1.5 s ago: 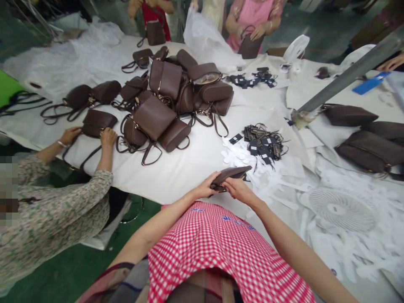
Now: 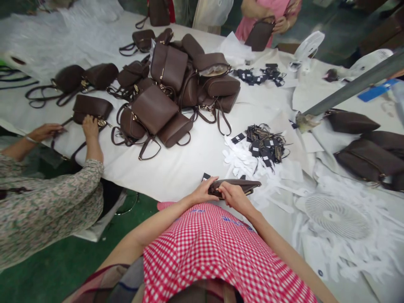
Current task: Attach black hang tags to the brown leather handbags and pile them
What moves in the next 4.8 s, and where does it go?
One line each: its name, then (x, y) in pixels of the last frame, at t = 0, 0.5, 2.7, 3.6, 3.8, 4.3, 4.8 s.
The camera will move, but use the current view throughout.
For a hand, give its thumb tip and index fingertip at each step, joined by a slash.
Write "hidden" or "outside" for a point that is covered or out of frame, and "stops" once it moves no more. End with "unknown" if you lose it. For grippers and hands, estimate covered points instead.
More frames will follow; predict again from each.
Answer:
brown leather handbag: (235, 186) (227, 188) hidden hidden hidden outside outside
brown leather handbag: (154, 109) (154, 109) (203, 138) (219, 180) (213, 181) (212, 176) (208, 176)
left hand: (219, 201)/(220, 179) (216, 196)/(222, 183) (192, 138)/(191, 145) (211, 198)/(217, 170) (198, 187)/(210, 171) (196, 175)/(209, 161) (190, 185)/(195, 168)
right hand: (220, 187)/(219, 195) (217, 197)/(218, 188) (255, 190)/(250, 185) (225, 185)/(225, 172) (217, 187)/(217, 179) (240, 185)/(240, 184) (250, 186)/(249, 186)

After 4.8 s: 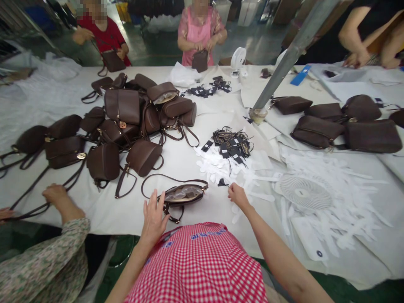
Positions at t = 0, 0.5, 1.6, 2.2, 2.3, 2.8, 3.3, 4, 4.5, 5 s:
brown leather handbag: (183, 195) (183, 195) hidden (184, 200) (183, 201) (181, 204) (179, 205) (182, 205) (167, 210) (166, 211)
black hang tag: hidden (229, 186) (167, 235) (154, 205) (153, 202) (161, 198) (161, 197) (160, 196) hidden hidden
left hand: (166, 212)/(164, 193) (157, 219)/(156, 203) unknown
right hand: (229, 191)/(228, 191) (244, 179)/(242, 176) (166, 223)/(166, 226) (157, 195)/(156, 196) (158, 198)/(156, 199) (159, 200)/(159, 200) (160, 198)/(157, 195) (163, 199)/(159, 195) (158, 199)/(158, 199) (153, 200)/(159, 201)

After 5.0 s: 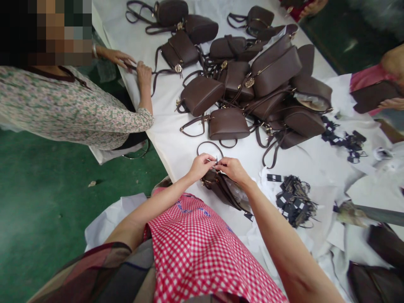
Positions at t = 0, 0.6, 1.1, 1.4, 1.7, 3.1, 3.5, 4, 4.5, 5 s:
black hang tag: hidden hidden hidden hidden (228, 179) (210, 159) (203, 160) (202, 163) (181, 173) (209, 194)
left hand: (214, 163)/(215, 162) (212, 164)/(213, 164) (213, 165)/(213, 165) (211, 165)/(211, 164) (210, 164)/(209, 162) (206, 163)/(209, 160) (200, 156)/(204, 158) (204, 160)/(206, 159) (174, 170)/(174, 171) (202, 178)/(214, 170)
right hand: (216, 165)/(218, 170) (216, 164)/(216, 170) (218, 165)/(217, 169) (221, 163)/(219, 167) (223, 172)/(221, 170) (217, 167)/(217, 169) (207, 161)/(205, 160) (210, 164)/(208, 165) (225, 184)/(228, 178) (228, 189)/(230, 189)

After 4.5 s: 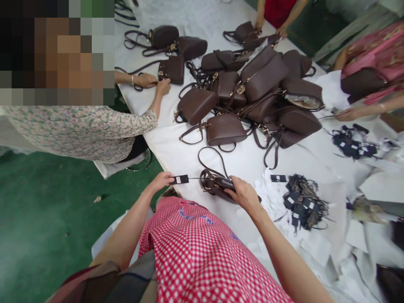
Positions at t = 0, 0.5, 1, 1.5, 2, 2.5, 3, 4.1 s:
brown leather handbag: (226, 188) (232, 199) (272, 208) (267, 226) outside (330, 282) (279, 227) (251, 210)
black hang tag: (181, 179) (209, 197) (242, 199) (282, 205) (282, 205) (282, 205) (282, 205) hidden
left hand: (177, 178)/(177, 179) (205, 184)/(215, 175) (202, 184)/(199, 181) (167, 128)/(167, 128) (383, 178)/(400, 193) (253, 167)/(245, 167) (220, 171)/(212, 170) (218, 131)/(215, 146)
right hand: (228, 188)/(230, 182) (232, 193)/(233, 192) (263, 194)/(265, 194) (243, 203)/(244, 202) (275, 173)/(266, 164) (289, 168)/(278, 163) unknown

